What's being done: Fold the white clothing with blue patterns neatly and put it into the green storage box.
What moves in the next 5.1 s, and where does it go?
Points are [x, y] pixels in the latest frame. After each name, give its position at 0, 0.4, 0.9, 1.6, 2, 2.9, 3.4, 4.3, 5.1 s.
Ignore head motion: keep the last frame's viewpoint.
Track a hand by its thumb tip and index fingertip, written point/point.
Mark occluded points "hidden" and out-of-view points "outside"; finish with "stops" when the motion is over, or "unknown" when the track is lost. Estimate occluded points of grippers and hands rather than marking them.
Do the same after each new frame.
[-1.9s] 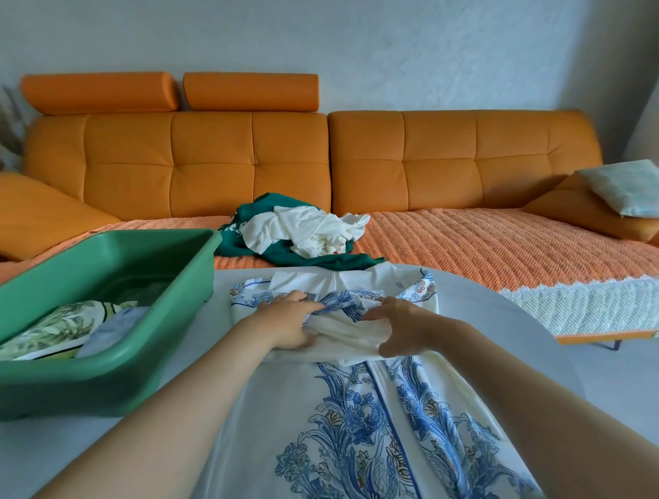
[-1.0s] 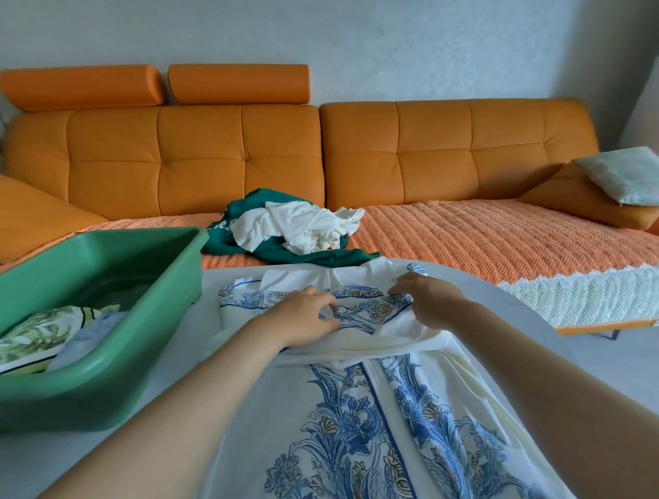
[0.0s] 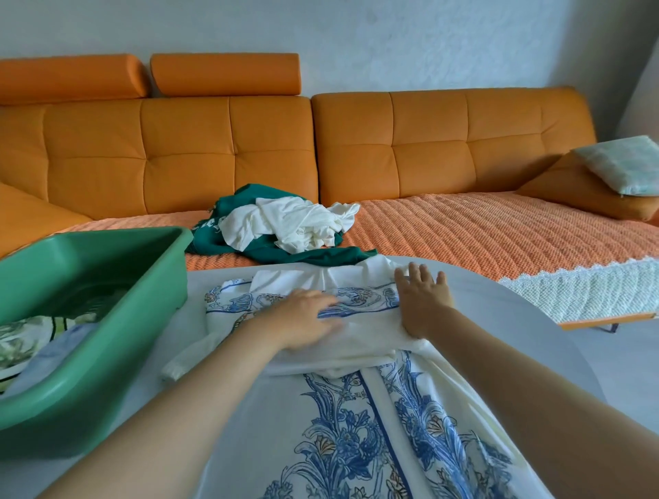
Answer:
white garment with blue floral patterns: [348, 376] [346, 376] [334, 382] [326, 386] [324, 388] [326, 387] [324, 389] [329, 382] [356, 374]
left hand: [343, 320]/[342, 297] [340, 333]/[324, 294] [233, 348]/[230, 324] [219, 335]/[235, 328] [196, 375]/[214, 340] [248, 336]/[281, 303] [241, 352]/[243, 320] [221, 329]/[209, 322] [309, 287]/[298, 263]
right hand: [409, 305]/[401, 262] [373, 312]/[385, 284] [317, 325]/[313, 291] [285, 346]/[268, 307] [268, 352]/[245, 331] [295, 320]/[285, 313] [279, 324]/[290, 346] [278, 346]/[274, 307] [334, 291]/[326, 270]

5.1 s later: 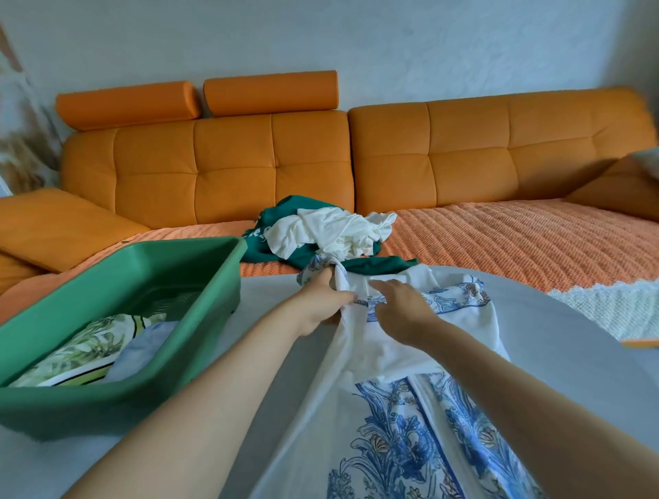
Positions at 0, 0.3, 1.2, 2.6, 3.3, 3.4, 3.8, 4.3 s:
white garment with blue floral patterns: [402, 381] [411, 379] [412, 373] [375, 361] [374, 377] [374, 379] [382, 387] [382, 379]
left hand: [356, 294]/[343, 272] [371, 315]/[383, 302] [351, 286]/[350, 279] [338, 297]/[334, 272] [296, 411]/[275, 414] [296, 375]/[280, 390] [384, 434]/[402, 433] outside/[362, 390]
right hand: [380, 300]/[371, 278] [387, 303]/[396, 280] [380, 307]/[383, 285] [350, 307]/[354, 281] [328, 454]/[329, 399] [336, 435]/[333, 403] [372, 379]/[389, 394] [404, 393]/[410, 358]

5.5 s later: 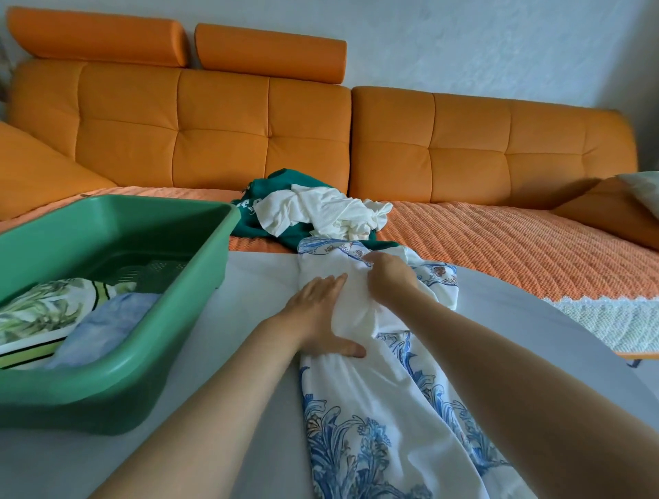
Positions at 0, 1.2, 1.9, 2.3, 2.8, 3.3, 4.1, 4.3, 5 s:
white garment with blue floral patterns: [379, 365] [401, 381] [403, 385] [399, 373] [389, 362] [377, 352] [352, 348] [355, 352] [366, 370]
left hand: [363, 351]/[344, 269] [450, 429]/[423, 345] [419, 366]/[399, 318] [382, 293]/[386, 275] [395, 319]/[383, 282] [348, 232]/[356, 239] [307, 255]/[320, 232] [323, 271]/[323, 260] [344, 279]/[350, 270]
right hand: [381, 270]/[365, 258] [480, 373]/[466, 335] [466, 382]/[440, 357] [456, 297]/[464, 290] [445, 303]/[452, 301] [378, 251]/[385, 261] [327, 272]/[324, 245] [327, 269]/[326, 248] [385, 321]/[381, 316]

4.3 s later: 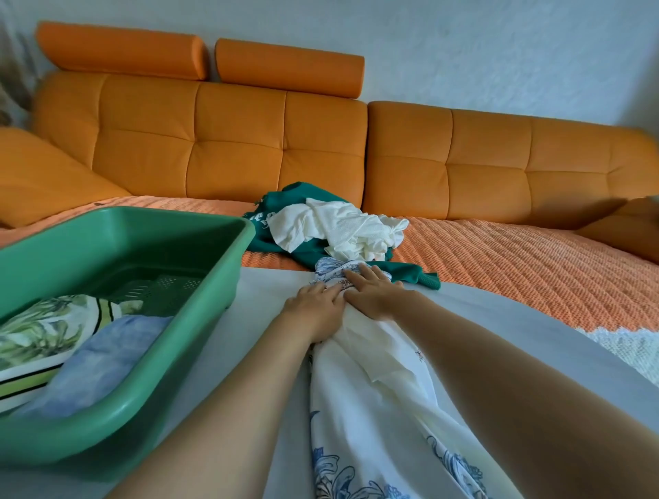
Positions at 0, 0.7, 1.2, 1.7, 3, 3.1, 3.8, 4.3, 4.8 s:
white garment with blue floral patterns: [373, 383] [389, 410] [408, 444] [428, 482] [378, 455] [374, 460] [361, 428] [358, 413] [353, 382]
left hand: [340, 292]/[340, 280] [366, 305]/[372, 295] outside/[453, 463] [387, 442]/[397, 455] outside outside [329, 401]/[305, 402] [292, 342]/[292, 358] [287, 271]/[303, 261]
right hand: [344, 290]/[342, 268] [411, 355]/[405, 348] [495, 486]/[474, 439] [453, 446]/[439, 450] outside/[359, 428] outside/[364, 430] [338, 332]/[324, 334] [374, 297]/[347, 283] [366, 273]/[369, 278]

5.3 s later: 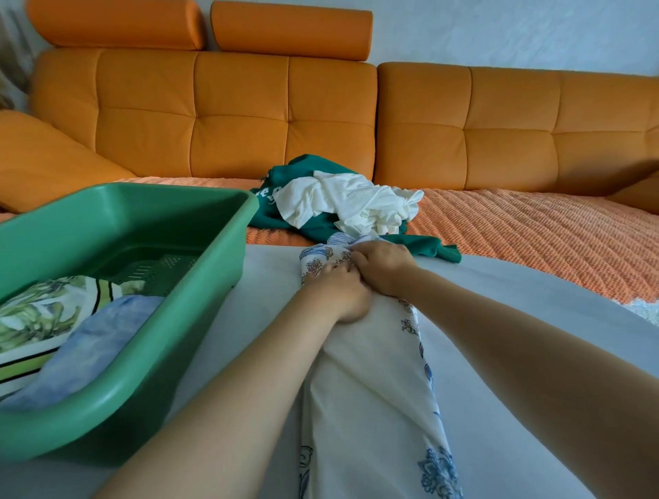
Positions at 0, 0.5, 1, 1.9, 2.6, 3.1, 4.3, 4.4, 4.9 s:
white garment with blue floral patterns: [366, 365] [362, 361] [369, 400] [369, 455] [368, 420] [363, 407] outside [396, 498] [379, 363]
left hand: [363, 277]/[354, 262] [353, 277]/[333, 259] [386, 325]/[398, 326] outside [362, 336]/[362, 312] [351, 381]/[336, 290] outside outside [347, 299]/[326, 267]
right hand: [356, 249]/[350, 251] [364, 251]/[363, 239] [405, 316]/[407, 317] [417, 342]/[426, 344] [393, 318]/[387, 302] [391, 315]/[391, 281] outside outside [413, 317]/[434, 282]

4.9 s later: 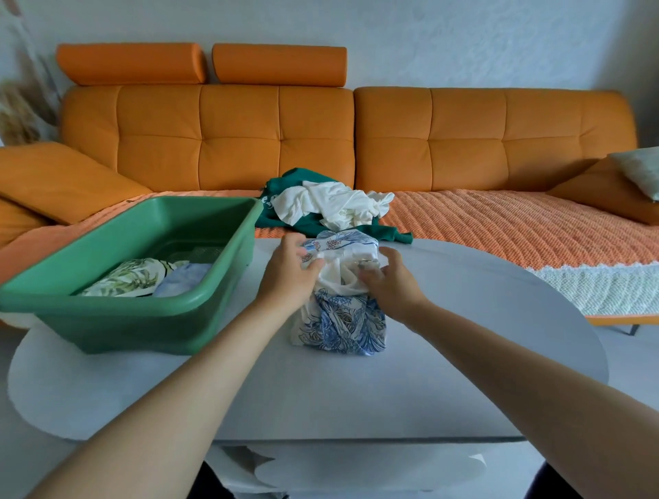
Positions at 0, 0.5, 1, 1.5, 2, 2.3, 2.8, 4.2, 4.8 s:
white garment with blue floral patterns: [342, 296] [341, 294] [338, 288] [336, 288] [337, 287] [337, 285] [336, 286] [349, 285] [341, 285]
left hand: [321, 257]/[308, 240] [330, 278]/[338, 262] [315, 243]/[306, 245] [322, 276]/[314, 258] [320, 343]/[314, 318] [295, 331]/[295, 328] [343, 310]/[340, 287] [351, 278]/[356, 265] [325, 282]/[328, 259]
right hand: [360, 267]/[376, 249] [359, 292]/[358, 282] [363, 239]/[364, 247] [365, 258]/[361, 247] [358, 332]/[359, 313] [356, 315]/[361, 310] [340, 339]/[338, 280] [359, 275]/[364, 253] [360, 287]/[350, 269]

